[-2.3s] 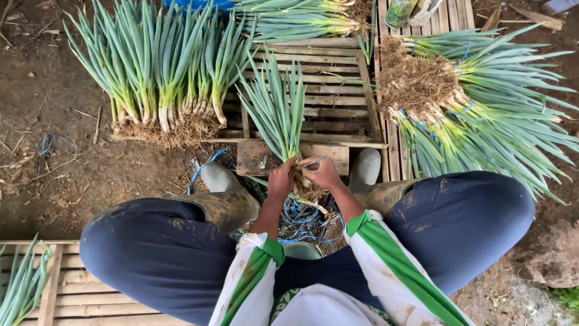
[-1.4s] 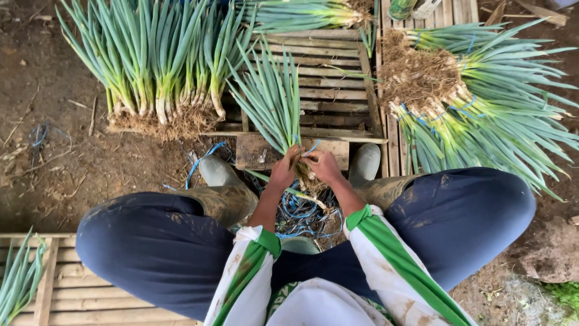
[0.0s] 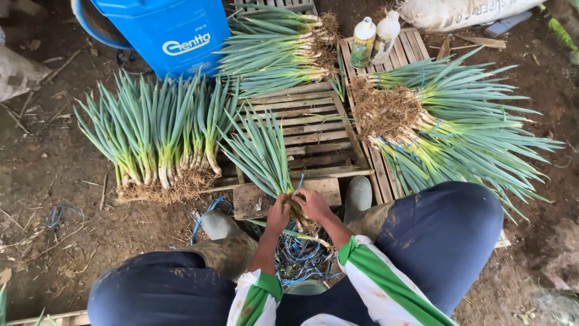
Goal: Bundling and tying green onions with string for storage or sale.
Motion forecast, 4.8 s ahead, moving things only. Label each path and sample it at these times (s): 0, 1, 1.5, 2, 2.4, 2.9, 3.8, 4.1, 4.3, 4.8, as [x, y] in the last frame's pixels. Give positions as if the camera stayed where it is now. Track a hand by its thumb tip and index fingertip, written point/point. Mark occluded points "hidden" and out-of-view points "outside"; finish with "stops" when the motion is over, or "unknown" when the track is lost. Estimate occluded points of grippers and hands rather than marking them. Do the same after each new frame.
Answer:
small bunch of green onions: [270, 167] [270, 170] [268, 172] [270, 169] [270, 169] [272, 173] [275, 171] [278, 172] stops
short blue string: [298, 187] [296, 194] [288, 200] [290, 201] [291, 200] [295, 197] [291, 199] [292, 202] [289, 205] [292, 193]
left hand: [287, 201]/[289, 199] [288, 201]/[286, 194] [289, 204]/[289, 197] [291, 204]/[295, 196] [294, 202]/[296, 193] [293, 203]/[295, 191] [291, 206]/[291, 187] [290, 207]/[292, 206] [292, 202]/[294, 204] [291, 201]/[294, 197]
right hand: [295, 199]/[292, 198] [292, 206]/[296, 201] [296, 201]/[293, 199] [292, 207]/[298, 204] [293, 205]/[297, 204] [297, 202]/[303, 198] [307, 193]/[308, 191] [307, 198]/[305, 195] [306, 198]/[305, 197] [309, 203]/[306, 195]

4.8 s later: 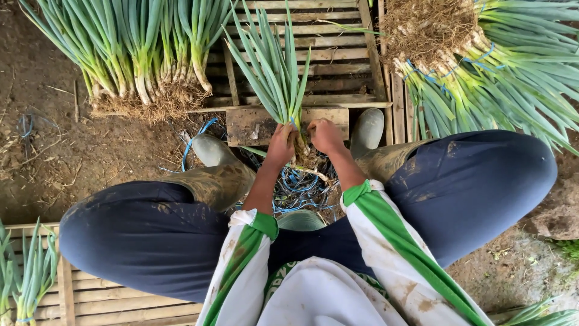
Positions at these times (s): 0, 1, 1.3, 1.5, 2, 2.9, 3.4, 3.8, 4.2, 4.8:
right hand: [312, 137]/[310, 127] [302, 129]/[301, 127] [296, 128]/[297, 126] [297, 126]/[298, 123] [298, 127]/[301, 120] [291, 132]/[291, 128] [292, 129]/[291, 126] [293, 129]/[293, 127] [294, 131]/[292, 128] [298, 130]/[292, 127]

